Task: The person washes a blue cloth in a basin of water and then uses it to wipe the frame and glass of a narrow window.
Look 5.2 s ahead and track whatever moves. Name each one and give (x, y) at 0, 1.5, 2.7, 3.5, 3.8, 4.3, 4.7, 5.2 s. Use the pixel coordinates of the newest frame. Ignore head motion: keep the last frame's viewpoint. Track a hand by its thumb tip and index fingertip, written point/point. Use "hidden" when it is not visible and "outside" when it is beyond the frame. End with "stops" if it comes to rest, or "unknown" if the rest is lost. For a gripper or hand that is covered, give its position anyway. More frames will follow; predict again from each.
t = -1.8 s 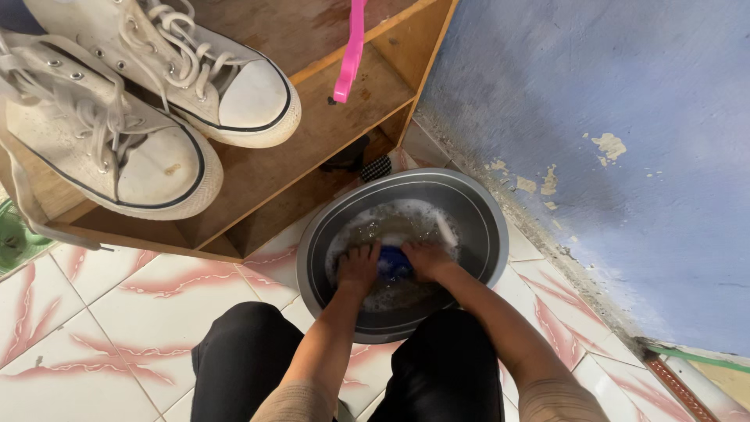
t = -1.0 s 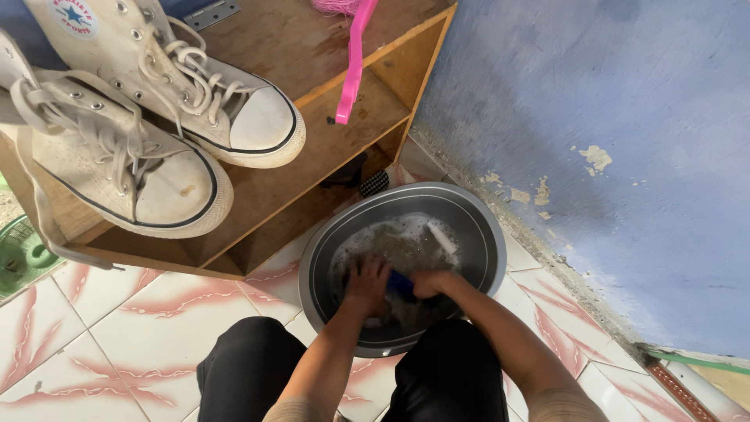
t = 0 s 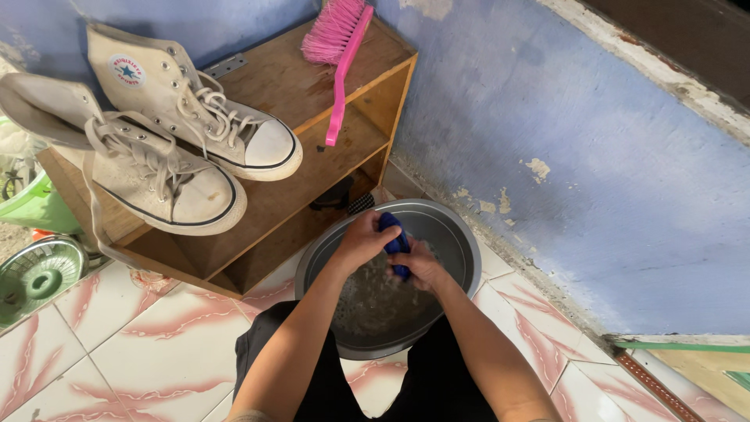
blue and gray cloth: (395, 243) (393, 248) (394, 238) (409, 247) (398, 252) (392, 264) (408, 257) (392, 262)
left hand: (396, 229)/(388, 222) (388, 228)/(388, 221) (386, 240)/(376, 231) (393, 254)/(401, 222) (389, 252)/(389, 244) (395, 287)/(394, 284) (394, 252)/(399, 230) (394, 275)/(392, 276)
right hand: (390, 260)/(389, 244) (389, 268)/(388, 263) (404, 249)/(403, 244) (426, 217)/(404, 246) (402, 230)/(400, 243) (393, 249)/(395, 253) (408, 234)/(404, 249) (396, 244)/(402, 255)

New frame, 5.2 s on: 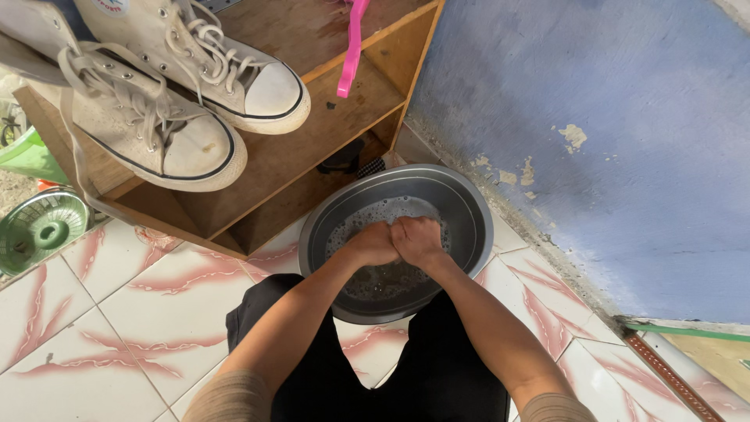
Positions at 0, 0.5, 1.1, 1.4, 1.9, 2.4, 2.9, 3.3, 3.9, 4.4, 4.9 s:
blue and gray cloth: (393, 241) (392, 250) (394, 216) (386, 210) (393, 213) (394, 233) (404, 229) (399, 217) (386, 225) (379, 251) (387, 243)
left hand: (395, 255)/(392, 256) (392, 270)/(384, 262) (385, 205)/(382, 203) (373, 195)/(376, 192) (343, 176)/(349, 185) (369, 229)/(370, 202) (407, 241)/(394, 222) (366, 202)/(360, 200) (362, 268)/(366, 260) (359, 286)/(358, 278) (353, 229)/(354, 229)
right hand: (399, 223)/(403, 235) (396, 234)/(401, 241) (399, 224)/(403, 207) (402, 226)/(404, 205) (427, 199)/(438, 187) (408, 221)/(419, 213) (428, 220)/(426, 214) (446, 212)/(436, 208) (407, 262)/(401, 256) (417, 276)/(409, 270) (422, 227)/(419, 220)

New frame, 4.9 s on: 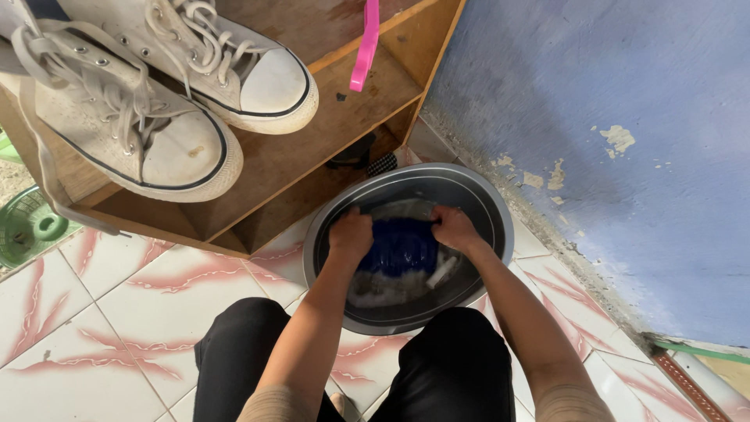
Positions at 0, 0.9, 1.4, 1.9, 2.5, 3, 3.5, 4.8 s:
blue and gray cloth: (400, 246) (399, 256) (398, 254) (402, 258) (420, 225) (413, 226) (413, 233) (412, 251)
left hand: (364, 231)/(365, 231) (367, 270)/(367, 252) (372, 257)/(366, 241) (361, 256)/(362, 243) (386, 213)/(383, 206) (403, 211)/(400, 205) (412, 259)/(414, 220) (403, 244)/(404, 238)
right hand: (438, 230)/(434, 223) (433, 259)/(425, 247) (430, 260)/(424, 248) (434, 253)/(427, 246) (464, 219)/(453, 204) (423, 224)/(426, 209) (416, 236)/(409, 216) (408, 267)/(410, 252)

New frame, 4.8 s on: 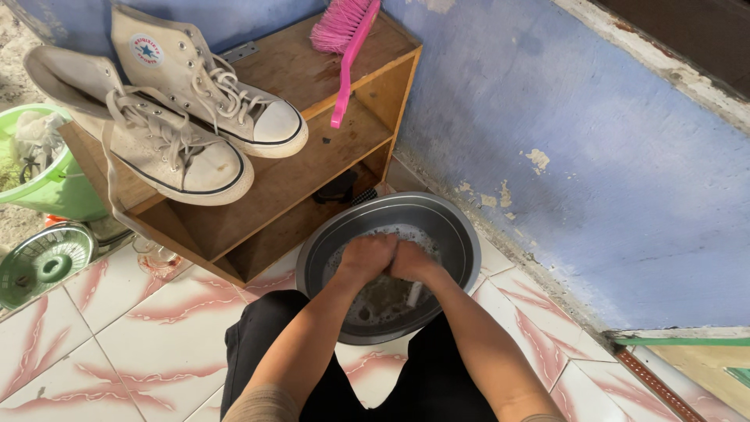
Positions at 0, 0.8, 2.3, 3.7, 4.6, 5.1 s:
blue and gray cloth: (393, 257) (398, 256) (378, 257) (395, 242) (380, 266) (378, 265)
left hand: (384, 251)/(385, 245) (383, 256)/(400, 231) (371, 265)/(372, 265) (386, 257)/(386, 222) (375, 274)/(375, 273) (378, 279)/(378, 285)
right hand: (391, 272)/(391, 259) (386, 275)/(394, 269) (386, 257)/(382, 246) (398, 265)/(407, 265) (388, 260)/(387, 255) (383, 260)/(389, 257)

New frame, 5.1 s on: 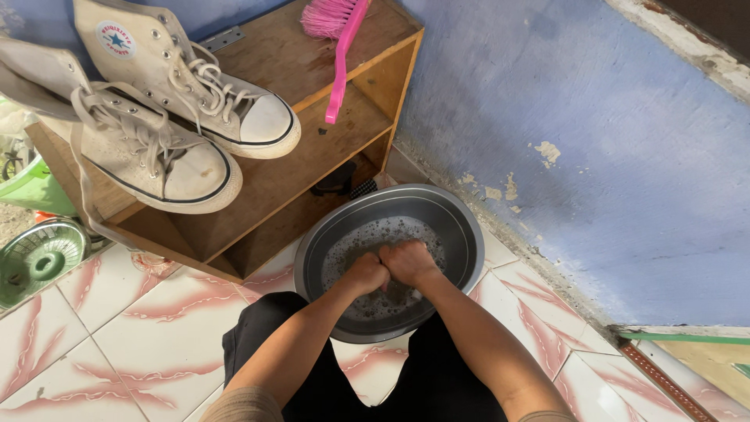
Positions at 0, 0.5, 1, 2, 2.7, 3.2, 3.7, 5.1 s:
blue and gray cloth: (383, 266) (382, 268) (386, 269) (383, 215) (233, 101) hidden hidden hidden
left hand: (383, 281)/(383, 287) (383, 282)/(383, 289) (386, 285)/(385, 287) (374, 240)/(372, 250) (199, 135)/(250, 30) unknown
right hand: (388, 261)/(394, 257) (389, 266)/(394, 262) (392, 266)/(395, 262) (384, 215)/(398, 206) (167, 167)/(259, 97) unknown

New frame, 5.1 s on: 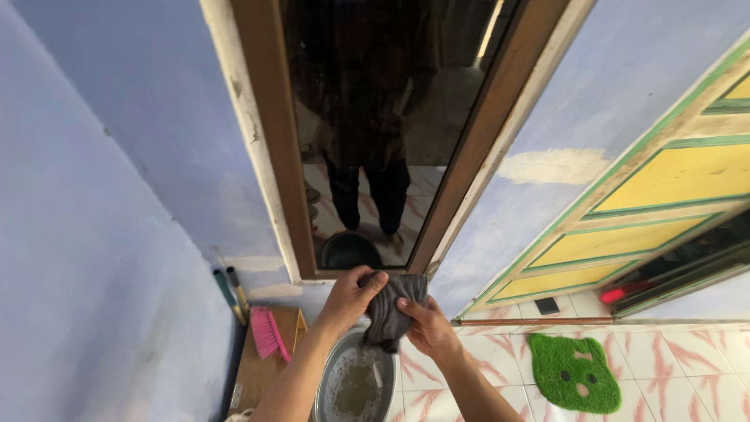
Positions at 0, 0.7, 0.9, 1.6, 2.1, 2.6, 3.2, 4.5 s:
blue and gray cloth: (394, 305) (571, 9) outside (522, 19) (504, 42) outside outside outside
left hand: (384, 277)/(381, 286) (474, 161)/(475, 130) (483, 144)/(487, 109) (467, 139)/(465, 118) (475, 120)/(477, 97) (520, 36)/outside outside outside
right hand: (401, 300)/(392, 283) (571, 36)/outside (567, 2)/outside (528, 59)/(513, 35) (523, 65)/(503, 46) outside outside outside

